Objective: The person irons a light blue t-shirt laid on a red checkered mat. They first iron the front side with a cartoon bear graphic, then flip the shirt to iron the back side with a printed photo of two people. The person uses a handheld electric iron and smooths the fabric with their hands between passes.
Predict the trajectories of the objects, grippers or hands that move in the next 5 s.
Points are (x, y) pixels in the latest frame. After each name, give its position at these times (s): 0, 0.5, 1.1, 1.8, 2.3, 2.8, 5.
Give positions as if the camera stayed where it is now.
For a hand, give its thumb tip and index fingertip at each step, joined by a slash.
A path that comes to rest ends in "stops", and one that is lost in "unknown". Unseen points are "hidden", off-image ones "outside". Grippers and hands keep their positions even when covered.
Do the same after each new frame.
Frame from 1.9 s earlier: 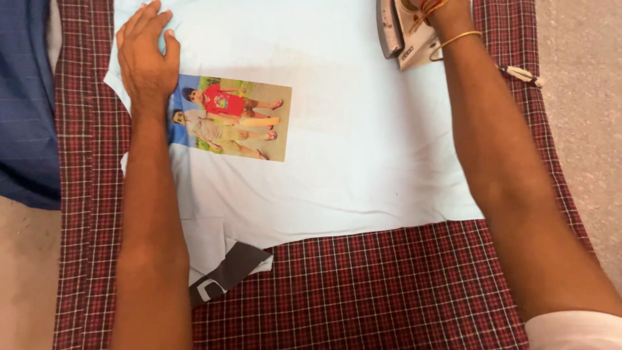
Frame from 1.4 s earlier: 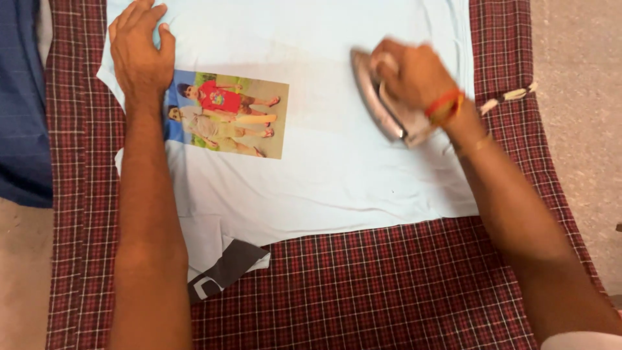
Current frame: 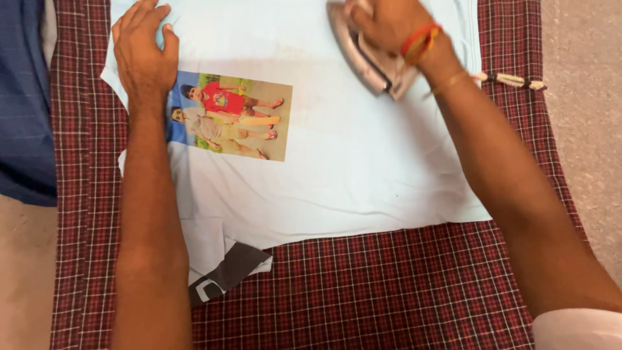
silver electric iron: hidden (323, 137) (247, 57) (342, 139) (377, 54) (366, 36) hidden

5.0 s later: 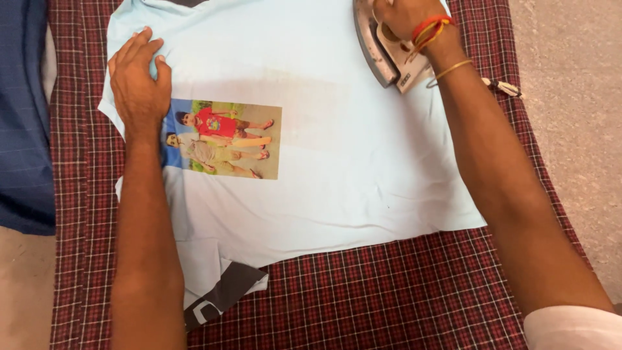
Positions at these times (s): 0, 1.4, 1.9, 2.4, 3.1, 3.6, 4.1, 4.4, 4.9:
silver electric iron: hidden (305, 109) (411, 69) (403, 44) (371, 98) (366, 82) (361, 66) (363, 143) (258, 127)

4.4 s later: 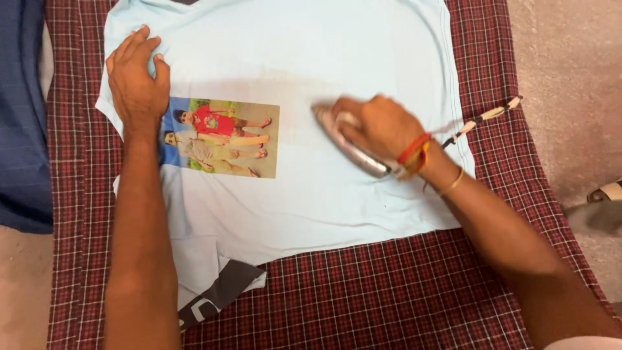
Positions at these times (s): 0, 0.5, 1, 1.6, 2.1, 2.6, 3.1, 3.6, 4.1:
silver electric iron: (361, 142) (256, 126) (281, 67) (385, 75) (331, 158) (271, 157) (384, 114) (385, 94) (385, 74)
right hand: (338, 125)/(334, 117) (225, 110)/(228, 103) (260, 53)/(246, 40) (366, 71)/(360, 67) (306, 175)/(299, 167) (233, 177)/(237, 164) (358, 94)/(361, 91) unknown

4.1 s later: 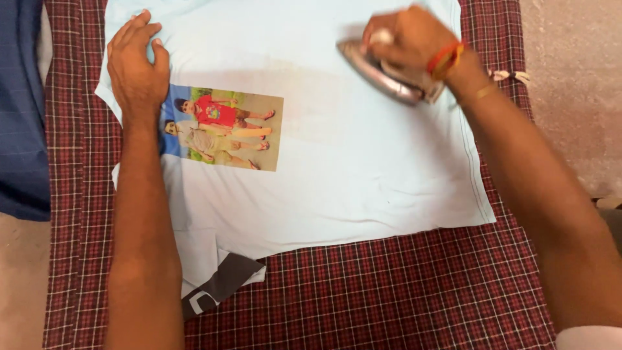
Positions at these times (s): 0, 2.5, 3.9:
silver electric iron: (393, 70) (412, 47) (406, 42)
right hand: (371, 48)/(369, 46) (397, 22)/(414, 19) (386, 35)/(392, 18)

